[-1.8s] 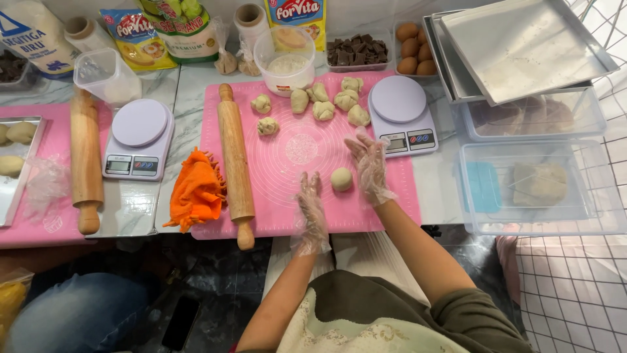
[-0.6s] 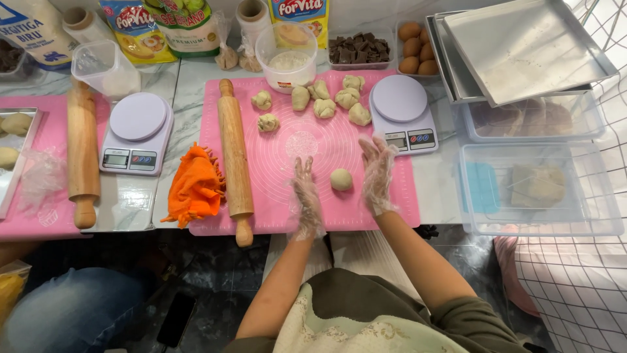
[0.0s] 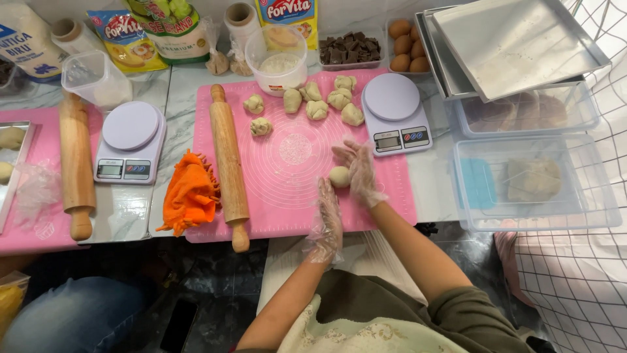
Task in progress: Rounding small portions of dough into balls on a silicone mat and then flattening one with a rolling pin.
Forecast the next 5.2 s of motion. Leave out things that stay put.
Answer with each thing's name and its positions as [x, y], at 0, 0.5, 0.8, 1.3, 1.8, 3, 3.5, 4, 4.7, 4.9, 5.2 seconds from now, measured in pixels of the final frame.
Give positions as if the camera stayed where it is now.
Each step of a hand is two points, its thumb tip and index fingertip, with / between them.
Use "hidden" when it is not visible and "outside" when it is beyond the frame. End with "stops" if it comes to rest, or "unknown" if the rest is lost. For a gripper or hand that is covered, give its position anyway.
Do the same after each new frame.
left hand: [329, 207]/[328, 185] [291, 188]/[285, 177] [292, 197]/[297, 171] [318, 189]/[309, 159] [333, 185]/[325, 165] [313, 198]/[304, 177] [309, 193]/[310, 173] [308, 190]/[299, 170] [301, 165]/[311, 145] [303, 180]/[313, 158] [304, 186]/[310, 163]
right hand: [372, 147]/[350, 139] [332, 184]/[329, 170] [328, 195]/[326, 172] [345, 167]/[331, 159] [361, 160]/[353, 142] [362, 143]/[331, 131] [337, 170]/[331, 155] [363, 164]/[336, 146] [360, 168]/[331, 156] [353, 170]/[337, 153] [354, 174]/[347, 149]

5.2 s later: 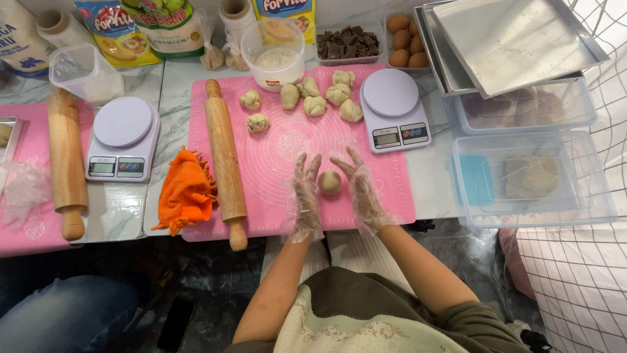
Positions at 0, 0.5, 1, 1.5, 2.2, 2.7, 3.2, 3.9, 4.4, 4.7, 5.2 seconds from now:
left hand: [302, 184]/[308, 161] [310, 202]/[318, 182] [293, 203]/[305, 175] [303, 208]/[312, 179] [309, 195]/[304, 172] [316, 208]/[311, 182] [313, 191]/[311, 168] [341, 200]/[320, 177] [322, 194]/[306, 170] [306, 198]/[303, 169] [304, 204]/[299, 173]
right hand: [354, 173]/[346, 147] [335, 190]/[345, 164] [342, 168]/[329, 150] [345, 174]/[346, 155] [340, 170]/[343, 147] [355, 150]/[339, 137] [351, 179]/[353, 159] [349, 172]/[343, 153] [360, 167]/[352, 152] [358, 171]/[348, 153] [331, 187]/[332, 163]

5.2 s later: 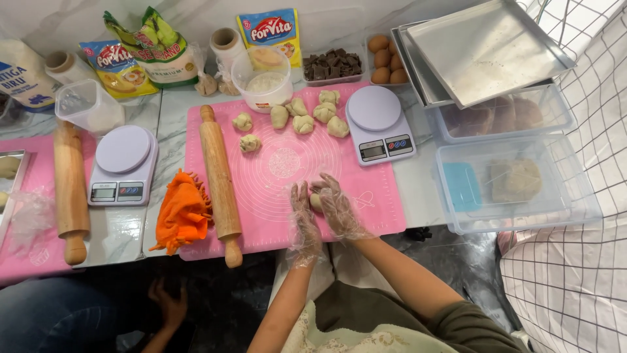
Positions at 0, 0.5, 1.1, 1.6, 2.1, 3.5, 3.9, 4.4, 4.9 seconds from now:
left hand: [294, 216]/[289, 187] [294, 213]/[290, 187] [274, 212]/[280, 186] [322, 229]/[312, 202] [280, 215]/[285, 188] [277, 201]/[297, 175] [293, 222]/[297, 194] [308, 201]/[310, 174] [319, 215]/[311, 194]
right hand: [318, 198]/[318, 175] [327, 192]/[323, 172] [327, 193]/[325, 173] [336, 176]/[328, 161] [334, 181]/[328, 165] [335, 202]/[332, 181] [338, 165]/[323, 150] [360, 169]/[348, 154] [336, 168]/[328, 156]

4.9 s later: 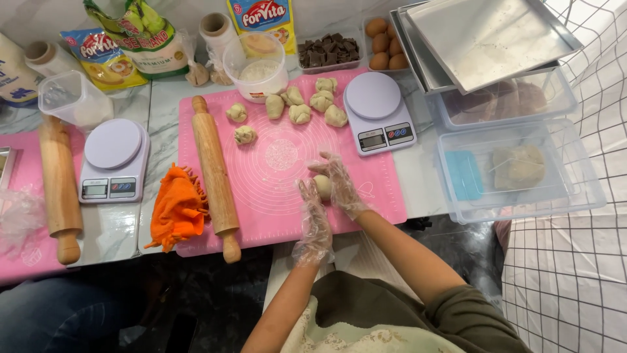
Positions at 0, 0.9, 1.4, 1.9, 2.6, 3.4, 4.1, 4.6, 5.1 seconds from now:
left hand: [318, 208]/[310, 188] [307, 206]/[297, 180] [326, 185]/[307, 166] [287, 200]/[298, 174] [290, 200]/[288, 173] [307, 195]/[291, 168] [316, 196]/[305, 177] [282, 193]/[280, 166] [328, 194]/[311, 173]
right hand: [336, 161]/[327, 149] [346, 166]/[344, 152] [315, 197]/[315, 170] [337, 171]/[331, 157] [331, 154]/[317, 149] [325, 156]/[314, 150] [353, 169]/[341, 154] [354, 155]/[334, 148] [348, 179]/[339, 160]

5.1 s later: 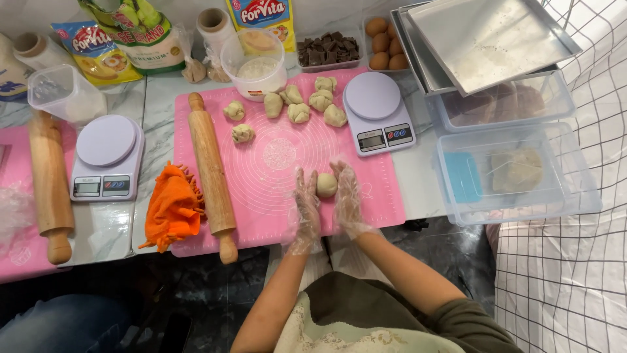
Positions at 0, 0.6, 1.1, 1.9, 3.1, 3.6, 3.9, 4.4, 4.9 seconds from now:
left hand: [326, 196]/[309, 173] [295, 212]/[301, 186] [297, 205]/[296, 177] [271, 201]/[278, 173] [317, 193]/[295, 172] [314, 197]/[306, 177] [305, 195]/[291, 172] [269, 209]/[278, 176] [273, 198]/[277, 172]
right hand: [347, 181]/[338, 161] [337, 152]/[320, 151] [330, 151]/[314, 145] [324, 181]/[332, 156] [340, 178]/[336, 161] [332, 186]/[330, 170] [337, 188]/[334, 174] [315, 181]/[319, 158] [298, 172]/[310, 161]

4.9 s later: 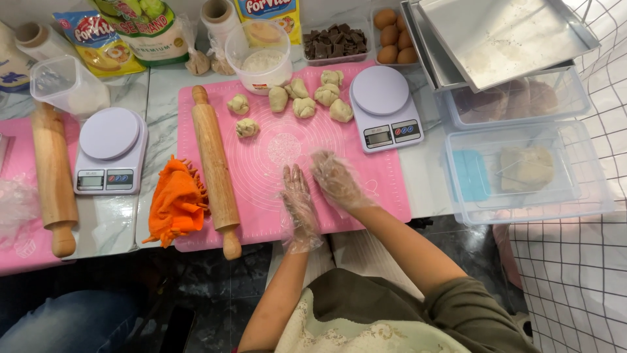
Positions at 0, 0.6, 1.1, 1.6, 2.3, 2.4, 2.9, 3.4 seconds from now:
left hand: [278, 195]/[282, 169] [286, 187]/[292, 160] [330, 197]/[318, 176] [285, 183]/[284, 157] [300, 207]/[304, 183] [288, 207]/[285, 174] [311, 194]/[306, 173] [349, 213]/[326, 182]
right hand: [303, 169]/[315, 158] [362, 147]/[346, 136] [349, 167]/[344, 147] [349, 176]/[344, 164] [348, 145]/[333, 136] [357, 142]/[338, 131] [343, 151]/[332, 137] [354, 165]/[342, 146]

